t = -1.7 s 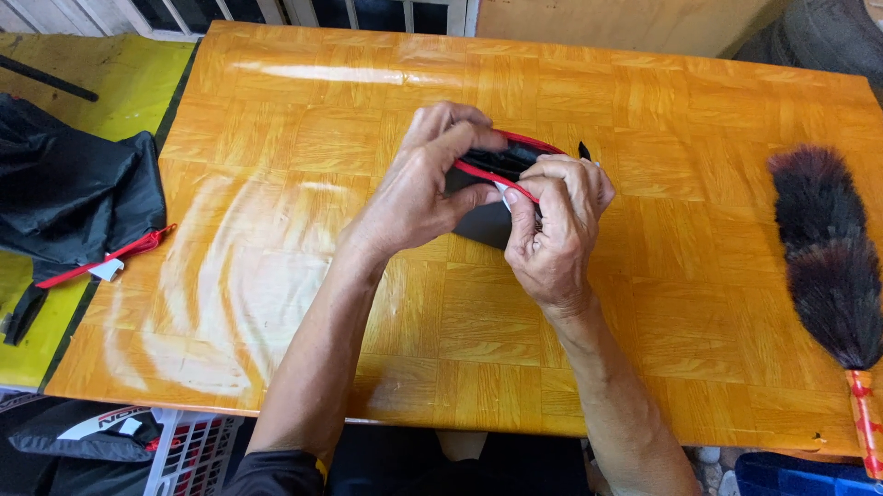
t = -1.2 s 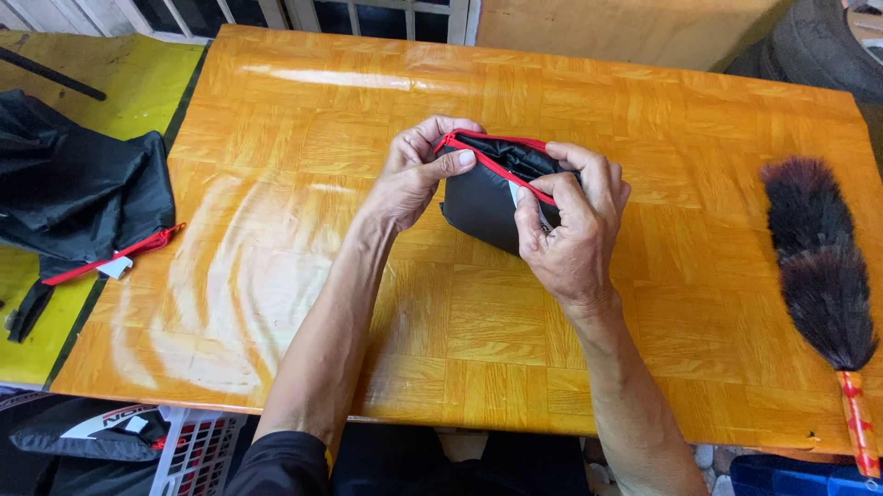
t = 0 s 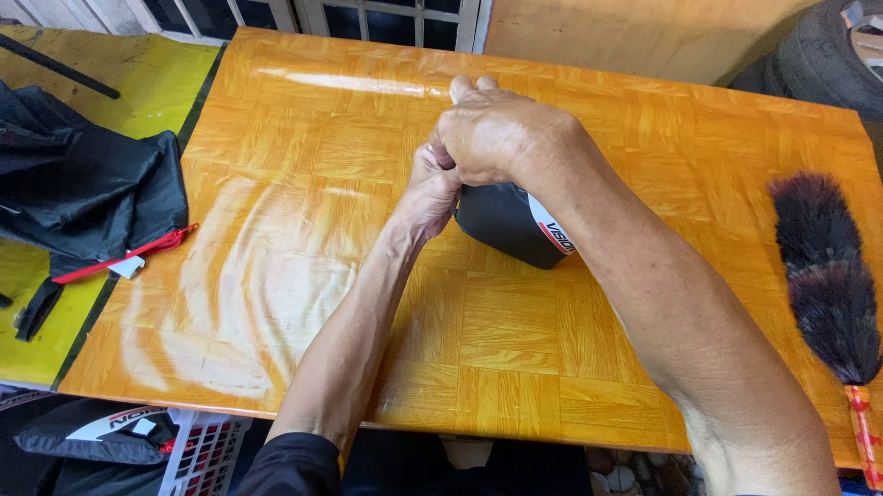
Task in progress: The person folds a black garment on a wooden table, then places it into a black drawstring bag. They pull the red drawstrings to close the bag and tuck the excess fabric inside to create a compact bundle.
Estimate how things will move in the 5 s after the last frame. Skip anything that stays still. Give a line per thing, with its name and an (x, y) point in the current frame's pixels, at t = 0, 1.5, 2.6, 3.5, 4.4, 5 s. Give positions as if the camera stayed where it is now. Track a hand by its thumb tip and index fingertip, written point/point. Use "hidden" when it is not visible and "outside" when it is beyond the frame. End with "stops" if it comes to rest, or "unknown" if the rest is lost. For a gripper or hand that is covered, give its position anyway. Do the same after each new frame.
black pouch with red zipper: (510, 218) (515, 211) (516, 259) (495, 263) stops
left hand: (489, 172)/(479, 152) (504, 167)/(499, 152) (573, 267)/(583, 242) (556, 277)/(576, 231) (557, 287)/(570, 235) (559, 288)/(563, 242)
right hand: (470, 162)/(471, 174) (537, 145)/(531, 133) (603, 252)/(610, 246) (561, 268)/(569, 245) (554, 269)/(564, 240) (557, 272)/(560, 259)

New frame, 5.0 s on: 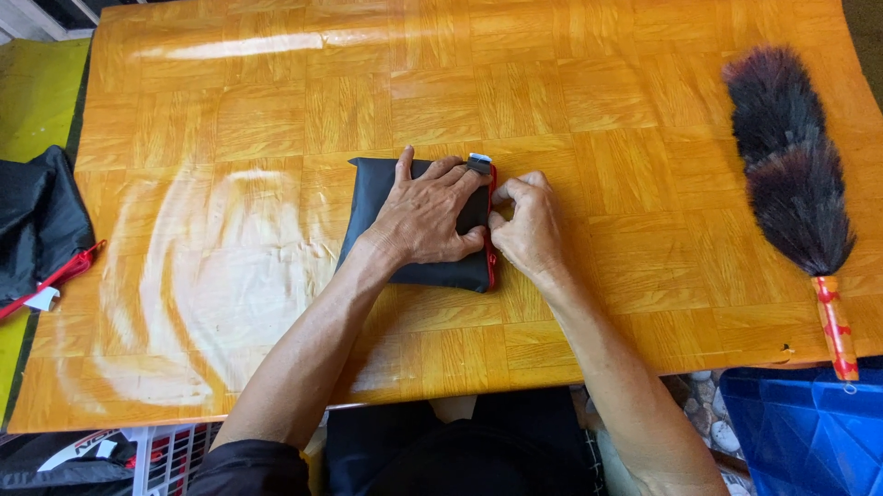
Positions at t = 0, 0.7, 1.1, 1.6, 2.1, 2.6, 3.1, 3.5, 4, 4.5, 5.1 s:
black pouch with red zipper: (419, 225) (412, 231) (409, 228) (410, 230) (410, 228) (407, 229) (400, 225) (397, 193) (421, 186) (424, 194) (426, 195)
left hand: (482, 235)/(485, 183) (478, 242)/(476, 181) (493, 264)/(476, 178) (490, 278)/(477, 179) (487, 279)/(477, 178) (484, 281)/(479, 183) (469, 291)/(477, 185) (455, 228)/(451, 163) (416, 151)/(356, 97) (401, 146)/(331, 89) (415, 152)/(379, 122)
right hand: (494, 215)/(494, 201) (484, 216)/(479, 190) (494, 273)/(483, 257) (493, 251)/(493, 251) (493, 225)/(494, 224) (495, 195)/(496, 196) (499, 179)/(492, 174) (526, 128)/(513, 115) (424, 130)/(441, 139) (439, 118)/(442, 142) (451, 107)/(461, 149)

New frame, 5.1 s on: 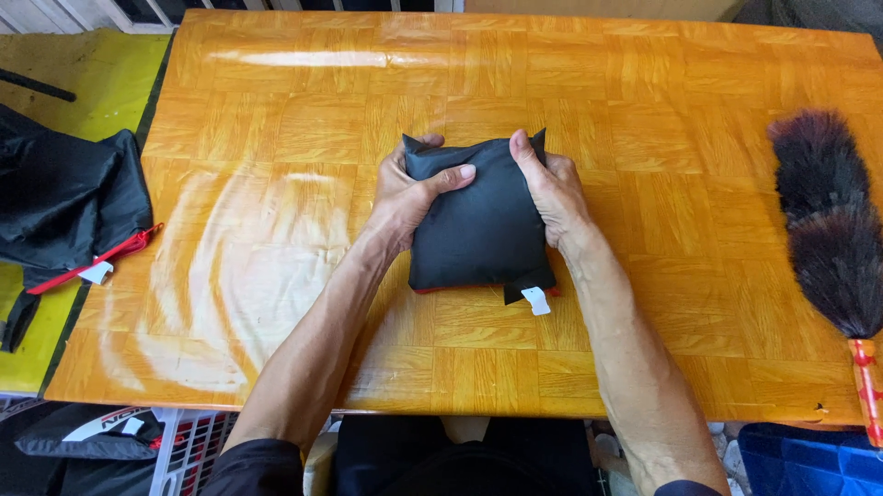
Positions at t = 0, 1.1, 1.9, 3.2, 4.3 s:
black pouch with red zipper: (479, 215) (479, 211) (473, 205) (468, 177) (452, 200)
left hand: (477, 173)/(441, 141) (469, 162)/(393, 94) (467, 171)/(405, 144) (435, 117)/(454, 133) (444, 154)/(420, 149)
right hand: (514, 134)/(516, 175) (510, 139)/(539, 128) (523, 134)/(547, 129) (504, 168)/(498, 177) (472, 169)/(478, 135)

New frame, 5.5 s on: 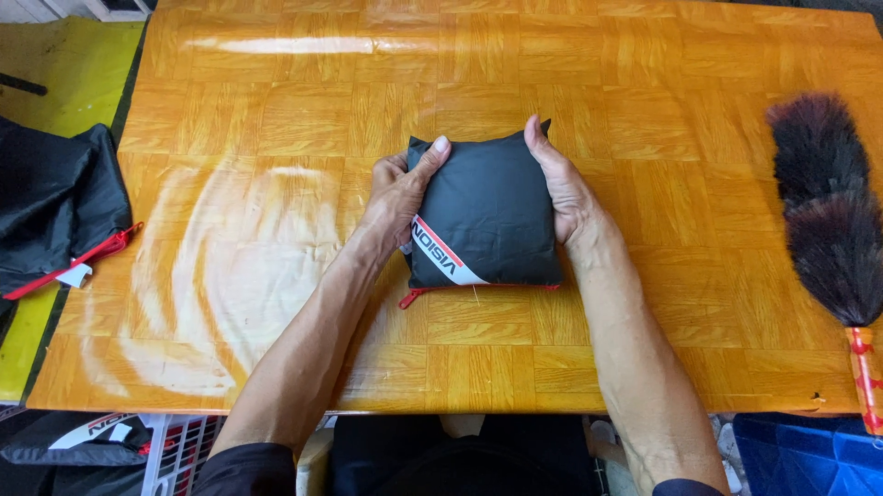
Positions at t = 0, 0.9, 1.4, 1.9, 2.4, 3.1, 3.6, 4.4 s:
black pouch with red zipper: (483, 214) (466, 212) (468, 211) (466, 215) (467, 214) (468, 214) (476, 210) (481, 195)
left hand: (453, 139)/(445, 168) (437, 134)/(395, 97) (463, 176)/(457, 158) (466, 177)/(456, 152) (468, 182)/(445, 144) (476, 174)/(459, 143) (449, 155)/(392, 140) (439, 129)/(448, 165)
right hand: (523, 111)/(490, 144) (478, 149)/(492, 114) (445, 167)/(467, 152) (461, 159)/(494, 138) (460, 168)/(493, 138) (444, 202)/(493, 151) (494, 156)/(534, 137) (503, 159)/(500, 166)

